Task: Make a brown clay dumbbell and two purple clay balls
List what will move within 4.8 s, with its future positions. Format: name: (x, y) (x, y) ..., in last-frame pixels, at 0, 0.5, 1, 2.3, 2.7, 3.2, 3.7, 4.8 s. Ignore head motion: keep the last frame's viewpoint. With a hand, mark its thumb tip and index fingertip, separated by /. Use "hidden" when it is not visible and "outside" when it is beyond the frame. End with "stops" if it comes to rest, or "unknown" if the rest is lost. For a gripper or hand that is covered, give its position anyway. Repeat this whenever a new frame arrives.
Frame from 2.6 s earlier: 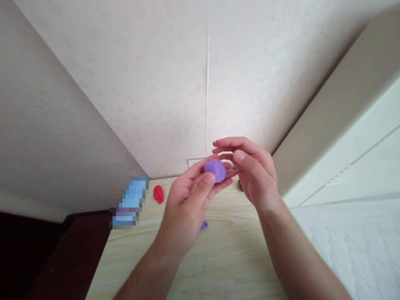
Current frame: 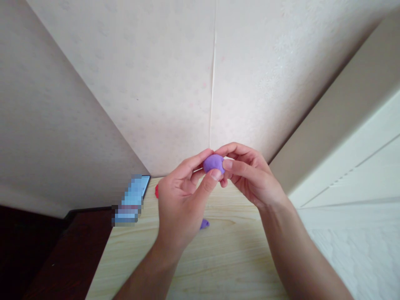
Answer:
left hand: (222, 171)/(215, 149) (224, 174)/(215, 150) (216, 172)/(215, 150) (218, 169)/(216, 151) (220, 171)/(219, 152) (219, 169)/(219, 153) (221, 171)/(218, 153) (214, 167)/(214, 159)

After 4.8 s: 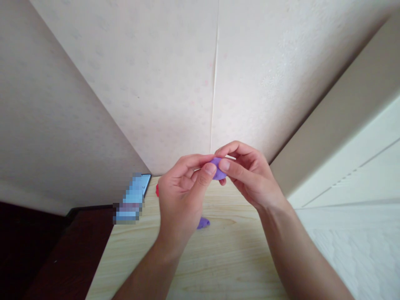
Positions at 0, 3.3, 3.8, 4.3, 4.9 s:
purple clay ball: (217, 168) (233, 213) hidden hidden (201, 197)
right hand: (220, 163)/(219, 159) (192, 265)/(188, 171) (173, 262)/(153, 185) (232, 222)/(207, 142) unknown

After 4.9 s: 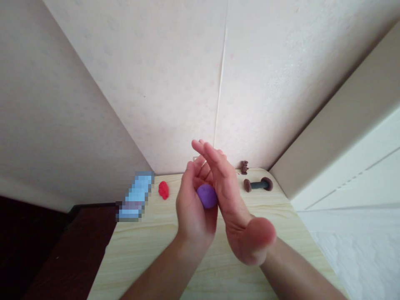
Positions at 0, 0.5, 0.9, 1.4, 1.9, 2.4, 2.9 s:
purple clay ball: (207, 197) (201, 190) (196, 190) (201, 186) stops
left hand: (191, 159)/(215, 153) (183, 158)/(193, 141) (173, 161)/(185, 139) (190, 158)/(190, 142) (187, 158)/(190, 144) (196, 156)/(191, 141) (187, 156)/(195, 141)

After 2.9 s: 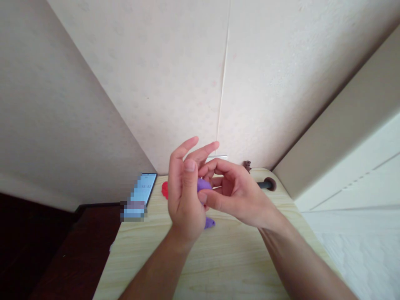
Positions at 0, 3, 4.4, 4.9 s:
purple clay ball: (204, 187) hidden (237, 193) (213, 187)
right hand: (197, 199)/(200, 182) (223, 271)/(200, 177) (243, 211)/(228, 134) unknown

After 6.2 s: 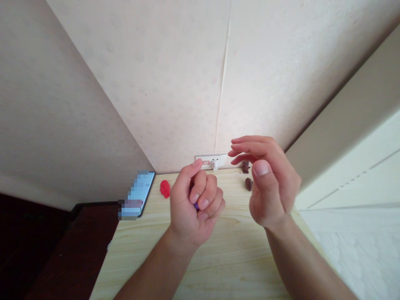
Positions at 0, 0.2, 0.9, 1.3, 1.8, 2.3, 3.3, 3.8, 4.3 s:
purple clay ball: (196, 204) (196, 196) (197, 210) (197, 215) (183, 199) (189, 215) (197, 227) stops
purple clay lump: (205, 223) (205, 223) (205, 223) (205, 223) (205, 223) (213, 220) (227, 216) hidden hidden
left hand: (203, 164)/(190, 201) (208, 161)/(199, 197) (193, 152)/(189, 204) (203, 165)/(185, 206) (195, 197)/(187, 189) (194, 221)/(194, 207) (195, 215)/(194, 205) unknown
right hand: (260, 162)/(233, 151) (255, 162)/(233, 153) (266, 169)/(239, 160) (267, 172)/(234, 175) (209, 201)/(209, 190) (205, 224)/(204, 218) (213, 211)/(216, 210) (175, 220)/(171, 177) (231, 184)/(224, 146)

